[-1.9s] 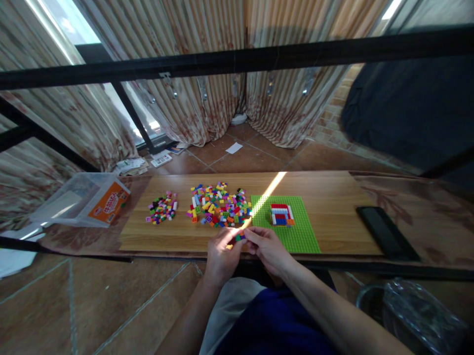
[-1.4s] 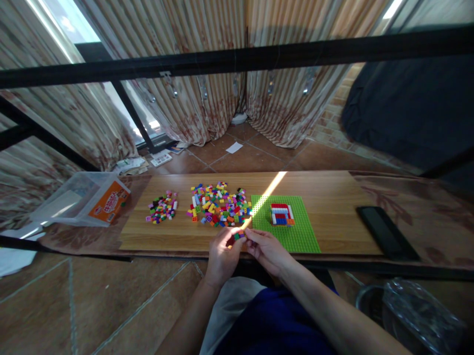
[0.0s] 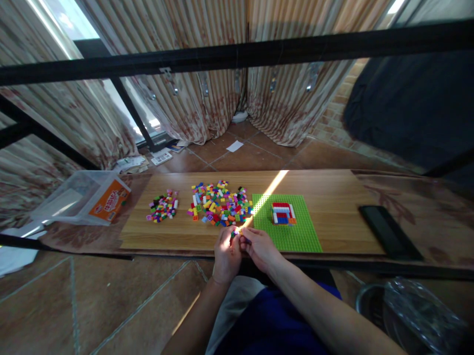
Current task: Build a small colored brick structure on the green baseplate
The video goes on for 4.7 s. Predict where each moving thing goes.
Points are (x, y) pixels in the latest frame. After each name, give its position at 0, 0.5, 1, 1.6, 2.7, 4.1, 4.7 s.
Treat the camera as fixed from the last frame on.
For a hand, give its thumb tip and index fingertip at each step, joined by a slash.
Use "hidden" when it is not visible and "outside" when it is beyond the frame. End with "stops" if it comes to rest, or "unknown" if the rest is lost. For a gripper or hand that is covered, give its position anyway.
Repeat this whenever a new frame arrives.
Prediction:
small blue brick: hidden hidden hidden hidden (249, 220) (247, 238) (244, 235)
left hand: (237, 236)/(239, 229) (235, 235)/(238, 230) (234, 235)/(237, 229) (235, 233)/(238, 228) (230, 285)/(231, 290) (220, 219)/(222, 218) (223, 224)/(221, 212)
right hand: (239, 228)/(242, 236) (239, 229)/(241, 234) (237, 229)/(241, 234) (237, 227)/(239, 234) (250, 219)/(249, 222) (248, 238)/(248, 234) (244, 237)/(244, 231)

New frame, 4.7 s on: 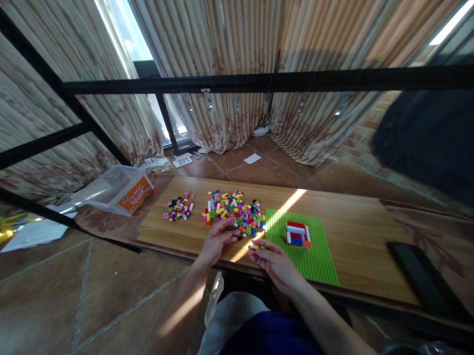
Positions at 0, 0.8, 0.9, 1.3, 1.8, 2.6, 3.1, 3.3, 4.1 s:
long white brick: (209, 206) (209, 206) (209, 206) (209, 206) (209, 206) (209, 206) (209, 206) (209, 207) (258, 244)
small blue brick: (255, 248) (252, 241) (252, 240) (254, 240) (260, 239) (253, 238) stops
left hand: (235, 233)/(233, 220) (235, 229)/(235, 224) (237, 234)/(236, 227) (240, 244)/(242, 236) (232, 242)/(234, 236) (205, 222)/(204, 215) (208, 210)/(210, 197) (208, 211)/(213, 197) (264, 258)/(260, 235)
right hand: (255, 250)/(255, 244) (252, 241)/(253, 241) (251, 242)/(253, 239) (249, 243)/(251, 231) (255, 241)/(256, 232) (255, 238)/(253, 232) (258, 246)/(253, 240) (258, 249)/(254, 244) (263, 249)/(258, 245)

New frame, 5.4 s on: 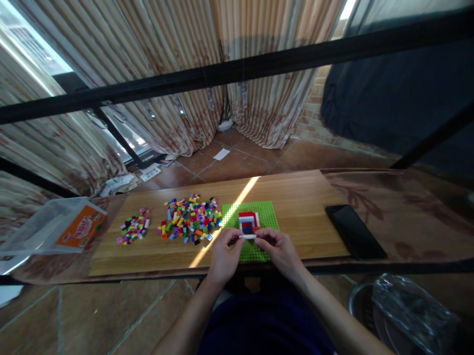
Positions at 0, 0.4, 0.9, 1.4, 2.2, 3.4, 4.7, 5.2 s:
long white brick: (249, 237) (247, 223) stops
long light blue brick: (169, 215) (169, 215) (169, 215) (169, 215) (169, 215) hidden (236, 266) (245, 226)
left hand: (243, 239)/(245, 238) (243, 226)/(245, 225) (240, 225)/(239, 221) (240, 221)/(240, 218) (238, 220)/(238, 218) (167, 220)/(168, 218) (229, 268)/(235, 264) (236, 230)/(238, 227)
right hand: (256, 239)/(255, 238) (255, 224)/(252, 226) (254, 224)/(253, 223) (253, 220)/(255, 216) (252, 219)/(254, 216) (277, 240)/(279, 236) (242, 264)/(239, 264) (252, 228)/(250, 226)

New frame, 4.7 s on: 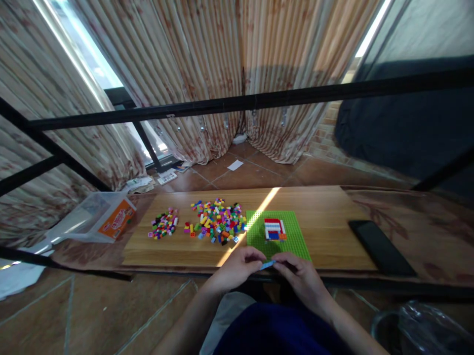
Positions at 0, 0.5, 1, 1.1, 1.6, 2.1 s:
long light blue brick: (267, 265) (271, 231) stops
left hand: (264, 265)/(267, 263) (264, 233)/(265, 231) (266, 230)/(265, 227) stops
right hand: (275, 264)/(270, 264) (280, 232)/(277, 231) (280, 231)/(280, 230) (281, 231)/(280, 229) (278, 227)/(278, 227) (281, 226)/(281, 226)

